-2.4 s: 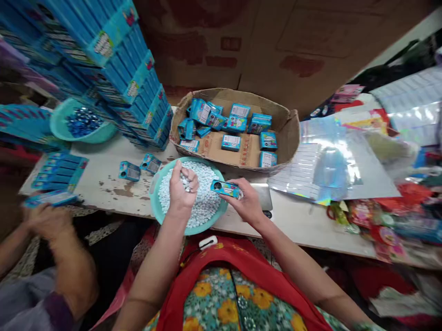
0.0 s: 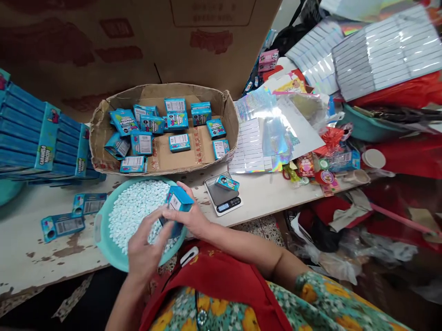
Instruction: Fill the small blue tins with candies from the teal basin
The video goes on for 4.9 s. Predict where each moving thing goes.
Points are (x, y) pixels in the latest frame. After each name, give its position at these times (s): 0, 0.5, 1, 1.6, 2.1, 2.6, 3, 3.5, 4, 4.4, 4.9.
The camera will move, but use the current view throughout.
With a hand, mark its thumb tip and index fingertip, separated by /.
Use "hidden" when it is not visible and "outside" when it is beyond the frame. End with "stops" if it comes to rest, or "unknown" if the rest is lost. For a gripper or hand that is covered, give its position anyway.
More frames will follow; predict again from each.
small blue candy tin: (178, 203) (187, 220) (180, 218) (212, 219) (225, 186) (157, 210) (152, 207) (152, 210) (148, 208) (149, 209) (172, 203)
left hand: (166, 225)/(161, 210) (147, 203)/(139, 203) unknown
right hand: (163, 220)/(178, 183) (172, 251)/(173, 209) (163, 212)/(157, 213) (212, 223)/(209, 214) (228, 192)/(234, 178) (138, 230)/(132, 216) (127, 230)/(120, 215) (126, 228)/(122, 209) (125, 227)/(122, 208) (125, 226)/(124, 206) (147, 219)/(156, 199)

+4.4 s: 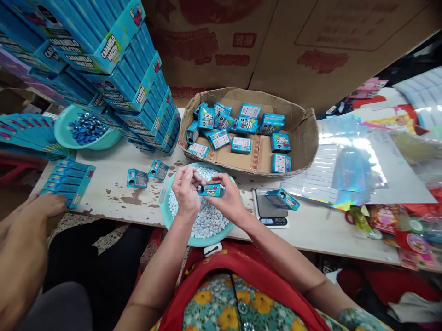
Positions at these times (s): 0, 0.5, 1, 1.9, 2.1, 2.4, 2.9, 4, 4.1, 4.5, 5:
small blue candy tin: (283, 199) (283, 199) (283, 199) (283, 199) (283, 199) (283, 199) (283, 199) (283, 199) (283, 199) (283, 199) (257, 196)
small blue candy tin: (210, 190) (238, 193) (224, 196) (210, 198) (209, 197) (208, 197) (263, 211) (322, 223) (320, 219) (309, 211) (281, 195)
left hand: (189, 169)/(194, 171) (215, 185)/(213, 181) (190, 179)/(192, 184) (184, 171)/(186, 180) (188, 171)/(189, 179) (198, 173)/(195, 179) (212, 191)/(207, 192) (261, 186)/(253, 182) unknown
right hand: (207, 196)/(212, 179) (234, 198)/(244, 183) (222, 203)/(224, 192) (209, 201)/(209, 191) (209, 201)/(209, 191) (208, 202)/(208, 192) (277, 222)/(283, 207) (344, 229)/(354, 226) (340, 225)/(349, 221) (325, 216)/(332, 210) (291, 202)/(301, 191)

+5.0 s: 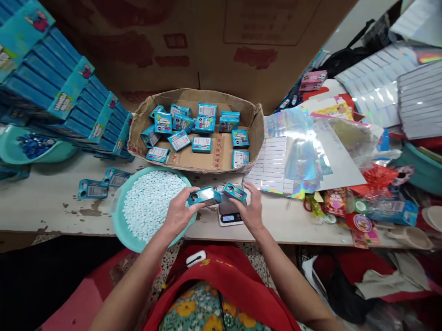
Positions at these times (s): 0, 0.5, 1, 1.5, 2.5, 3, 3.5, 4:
small blue candy tin: (203, 196) (188, 209) (189, 210) (288, 208) (290, 220) (285, 217) (276, 210) (273, 213)
left hand: (204, 203)/(201, 190) (155, 190)/(167, 195) (158, 196)/(158, 191) (169, 201)/(167, 201) (232, 189)/(238, 188) (176, 198)/(174, 195) (160, 198)/(158, 195) (163, 200)/(163, 194)
right hand: (231, 199)/(241, 187) (176, 219)/(182, 203) (180, 222)/(186, 206) (281, 217)/(294, 205) (294, 230)/(299, 223) (289, 225)/(294, 217) (277, 218)/(283, 209) (272, 220)/(280, 214)

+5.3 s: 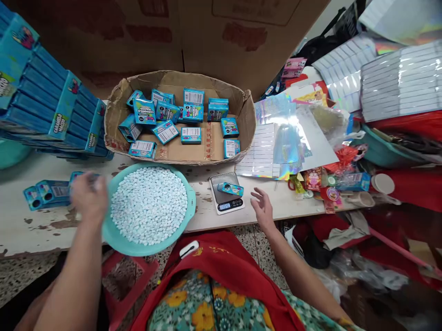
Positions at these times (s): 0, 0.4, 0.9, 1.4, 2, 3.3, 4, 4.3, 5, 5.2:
small blue candy tin: (230, 188) (230, 188) (232, 189) (185, 190) (158, 191) (64, 210) stops
small blue candy tin: (142, 149) (142, 149) (142, 149) (142, 149) (142, 149) (144, 141) (181, 201) (165, 202) (148, 206) (146, 203)
left hand: (110, 176)/(106, 172) (165, 185)/(160, 187) (150, 190)/(152, 187) (149, 180)/(169, 178) (130, 194)/(132, 188) (133, 203)/(117, 196) (133, 191)/(138, 193) (107, 199)/(114, 201) (93, 193)/(104, 199) (96, 191)/(109, 199)
right hand: (251, 199)/(256, 188) (259, 197)/(260, 193) (230, 196)/(236, 184) (181, 205)/(181, 189) (154, 201)/(159, 189) (146, 143)/(143, 128) (184, 183)/(185, 178) (156, 214)/(163, 196) (138, 219)/(139, 204) (138, 215)/(139, 200)

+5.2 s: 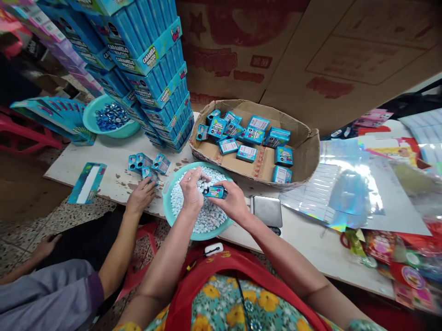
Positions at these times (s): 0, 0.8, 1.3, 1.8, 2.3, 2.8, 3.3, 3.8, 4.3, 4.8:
small blue candy tin: (214, 192) (212, 190) (228, 194) (227, 193) (212, 198) (212, 192) (210, 191) (214, 193) (270, 207) (276, 206)
small blue candy tin: (202, 132) (202, 132) (202, 132) (202, 132) (202, 132) (202, 132) (202, 132) (202, 132) (202, 132) (210, 129)
left hand: (200, 170)/(202, 178) (200, 165)/(205, 178) (214, 175)/(212, 173) unknown
right hand: (209, 198)/(213, 188) (209, 195)/(212, 185) (225, 197)/(230, 186) (224, 198)/(228, 188) (208, 202)/(211, 190) (208, 197)/(212, 186) (209, 196)/(210, 186) (214, 197)/(217, 186) (272, 209)/(277, 202) (280, 210)/(291, 205)

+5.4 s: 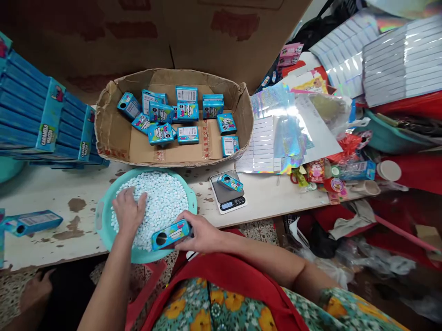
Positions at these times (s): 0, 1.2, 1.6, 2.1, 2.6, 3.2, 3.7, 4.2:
small blue candy tin: (171, 234) (154, 211) (154, 205) (151, 208) (149, 205) (169, 202) (168, 205) (151, 214)
left hand: (146, 193)/(138, 187) (82, 210)/(91, 207) (80, 203)/(98, 207) (71, 202)/(95, 206) (69, 203)/(99, 202) (160, 185)/(159, 182) (114, 199)/(123, 203) (76, 212)/(81, 214)
right hand: (174, 249)/(174, 225) (137, 230)/(137, 214) (138, 223)/(136, 209) (135, 222)/(133, 209) (136, 220)/(132, 207) (155, 217)/(156, 202) (154, 220)/(154, 208) (132, 231)/(129, 218)

